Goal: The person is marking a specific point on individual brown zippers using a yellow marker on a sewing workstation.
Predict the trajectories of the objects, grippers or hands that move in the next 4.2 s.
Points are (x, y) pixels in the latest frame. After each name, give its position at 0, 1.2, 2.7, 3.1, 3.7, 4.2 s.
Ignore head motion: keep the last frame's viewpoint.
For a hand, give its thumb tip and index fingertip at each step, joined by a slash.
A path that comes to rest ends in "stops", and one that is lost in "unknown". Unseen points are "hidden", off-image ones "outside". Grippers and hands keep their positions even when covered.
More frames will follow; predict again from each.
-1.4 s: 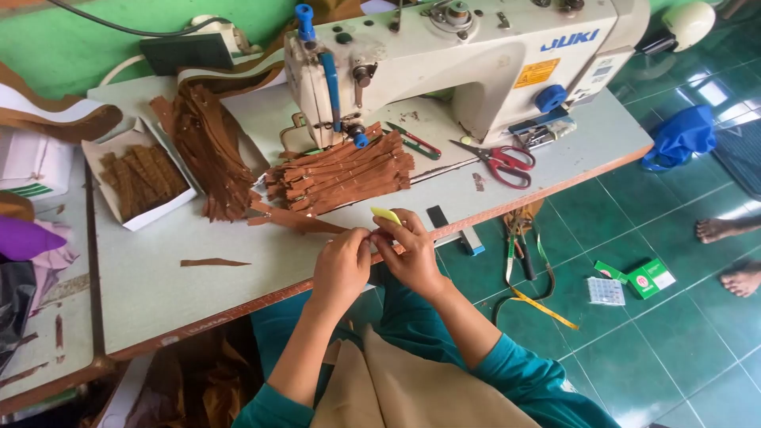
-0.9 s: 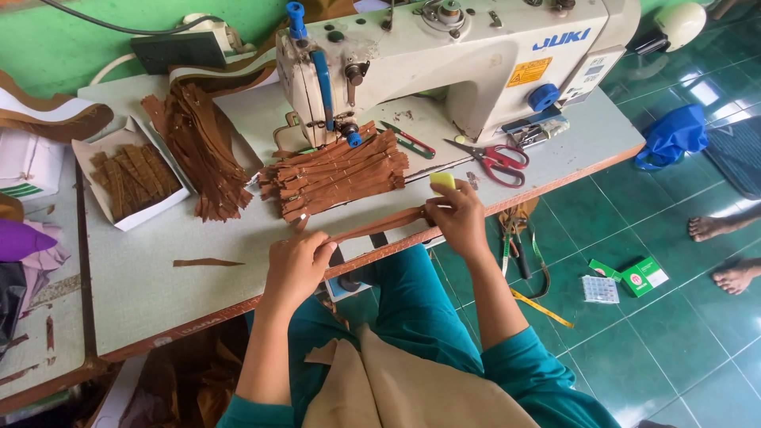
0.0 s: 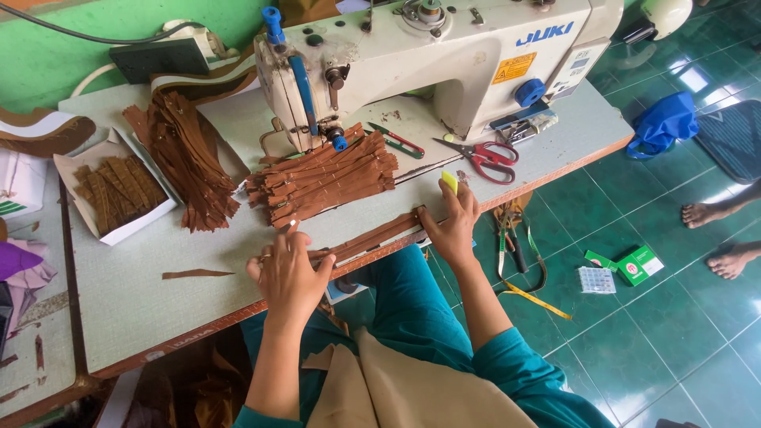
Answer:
yellow tailor's chalk: (449, 182) (450, 180) (453, 183) (433, 196) (413, 205) (429, 215)
left hand: (326, 260)/(307, 247) (326, 260)/(321, 258) (407, 223)/(408, 219) stops
right hand: (422, 210)/(440, 182) (421, 210)/(439, 183) (426, 208)/(444, 186) (440, 206)/(434, 177) (416, 211)/(411, 197) (433, 223)/(430, 203)

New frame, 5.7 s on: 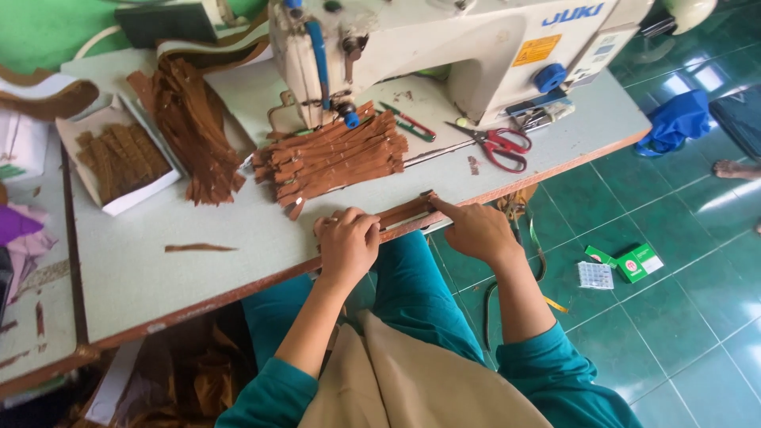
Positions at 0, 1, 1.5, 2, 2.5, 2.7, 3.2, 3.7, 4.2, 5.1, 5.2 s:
yellow tailor's chalk: hidden (387, 215) (395, 205) (386, 205) hidden hidden hidden (377, 221) (372, 222) (368, 211) (364, 207)
brown zipper: (384, 219) (380, 218) (383, 220) (377, 218) (382, 218) (377, 220) (375, 222) (369, 224) stops
right hand: (457, 229)/(435, 201) (392, 225)/(389, 210) (398, 209)/(397, 191) (390, 213)/(389, 199) (413, 249)/(392, 220) (413, 249)/(391, 221) (413, 246)/(391, 219) (385, 226)/(384, 207) (380, 225)/(375, 214) (370, 211)/(366, 202) (370, 208)/(366, 198)

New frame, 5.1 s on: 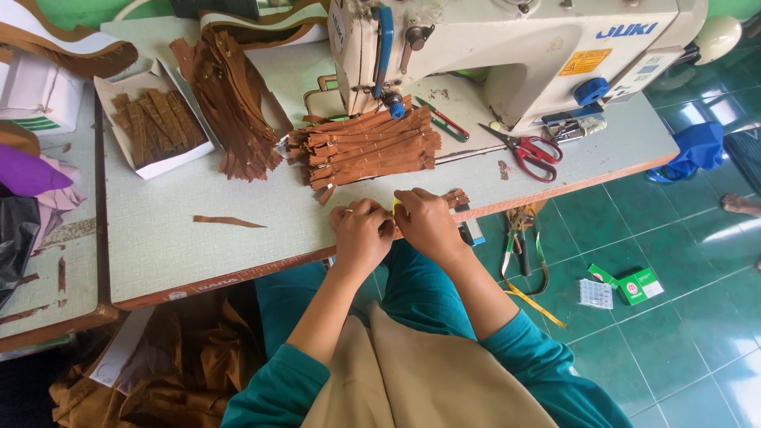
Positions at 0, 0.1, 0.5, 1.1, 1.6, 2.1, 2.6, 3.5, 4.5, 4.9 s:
yellow tailor's chalk: (396, 204) (393, 200) (435, 191) (407, 200) (405, 201) (383, 223) (371, 226) (401, 190) (470, 180) (479, 178)
left hand: (392, 220)/(390, 220) (392, 220)/(391, 220) (390, 219)/(391, 220) (365, 227)/(367, 224) (359, 231)/(362, 228) (359, 230)/(360, 228) (364, 228)/(359, 230) (365, 231)/(362, 229) (356, 224)/(353, 222) (355, 227)/(349, 226)
right hand: (398, 205)/(395, 195) (400, 201)/(396, 191) (444, 197)/(435, 183) (414, 204)/(409, 189) (412, 206)/(405, 192) (387, 230)/(389, 206) (378, 234)/(375, 219) (412, 198)/(405, 191) (457, 198)/(463, 182) (465, 194)/(475, 180)

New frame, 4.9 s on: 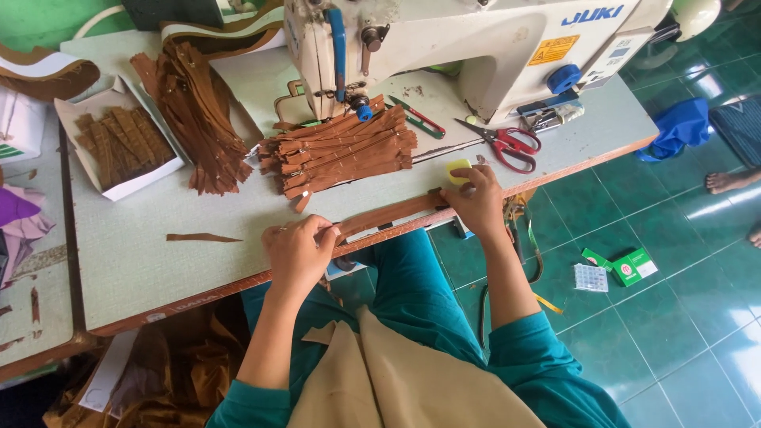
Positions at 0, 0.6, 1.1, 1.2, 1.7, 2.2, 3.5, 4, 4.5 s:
yellow tailor's chalk: (458, 171) (463, 167) (466, 172) (467, 171) (440, 192) (438, 188) (454, 192) (455, 190) (398, 206)
brown zipper: (382, 216) (372, 221) (373, 222) (373, 221) (372, 221) (372, 222) (363, 224) (391, 214) (386, 217)
left hand: (334, 231)/(328, 230) (429, 201)/(431, 196) (429, 205)/(427, 203) (428, 205)/(426, 203) (430, 205)/(428, 202) (428, 204)/(428, 202) (415, 207)/(418, 206) (382, 219)/(385, 216) (386, 218)/(384, 215)
right hand: (445, 189)/(454, 174) (444, 191)/(459, 169) (443, 194)/(460, 174) (442, 194)/(461, 173) (444, 194)/(439, 181) (442, 191)/(439, 177) (458, 204)/(443, 200) (463, 206)/(446, 201) (405, 207)/(401, 191)

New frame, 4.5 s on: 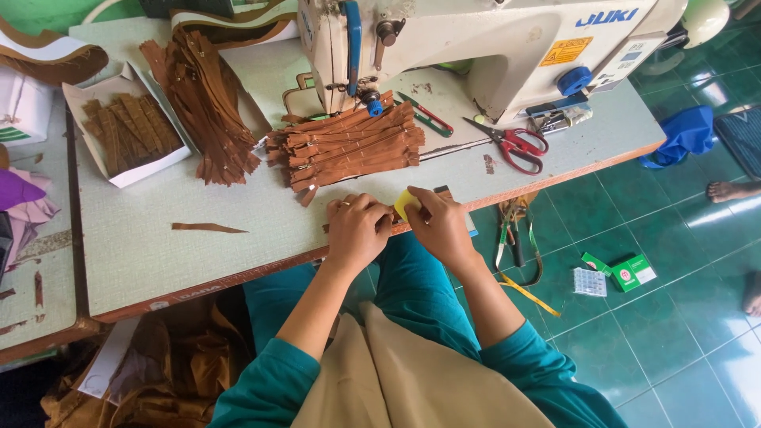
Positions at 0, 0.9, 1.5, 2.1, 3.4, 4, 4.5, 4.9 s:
yellow tailor's chalk: (405, 203) (410, 212) (399, 214) hidden (404, 208) (381, 205) (389, 217) (396, 222)
brown zipper: (392, 214) (395, 214) (393, 213) (393, 213) (385, 216) (377, 216) (381, 215) (385, 214)
left hand: (392, 215)/(391, 211) (394, 214)/(393, 212) (396, 213)/(392, 212) (388, 216)/(391, 213) (377, 220)/(375, 220) stops
right hand: (412, 205)/(408, 189) (412, 217)/(411, 202) (406, 221)/(403, 209) (424, 252)/(402, 208) (410, 207)/(406, 190) (387, 208)/(383, 197) (397, 220)/(395, 208) (401, 225)/(393, 211)

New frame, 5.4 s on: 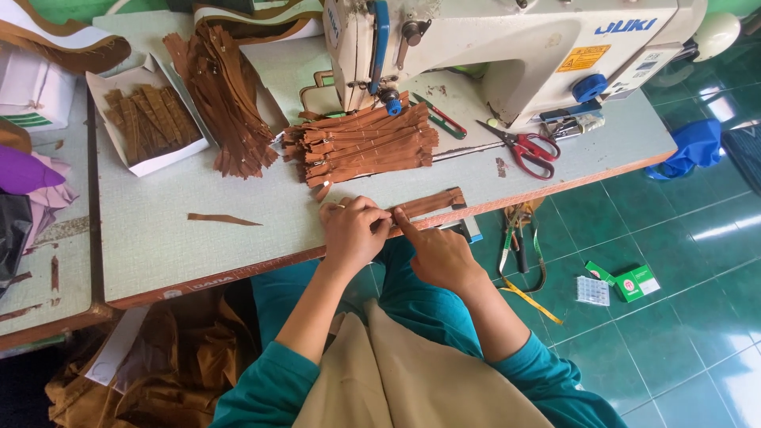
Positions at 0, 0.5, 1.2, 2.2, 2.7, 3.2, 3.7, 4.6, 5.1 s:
yellow tailor's chalk: hidden hidden (380, 214) (367, 224) (484, 173) (473, 169) (443, 116) (516, 159) (445, 165)
brown zipper: (398, 213) (389, 217) (371, 223) (391, 214) (393, 217) (399, 211) (369, 156) (376, 162) (376, 162)
left hand: (386, 219)/(386, 219) (355, 228)/(355, 225) (359, 227)/(358, 227) (362, 225)/(359, 226) (360, 231)/(357, 218) (358, 226)/(356, 225) (323, 166)/(322, 164) (243, 154)/(227, 132) (250, 158)/(222, 132)
right hand: (427, 258)/(400, 212) (428, 256)/(397, 212) (383, 216)/(378, 199) (374, 228)/(370, 218) (486, 183)/(481, 171) (464, 195)/(470, 167) (433, 141)/(441, 112) (466, 177)/(518, 158) (417, 196)/(443, 167)

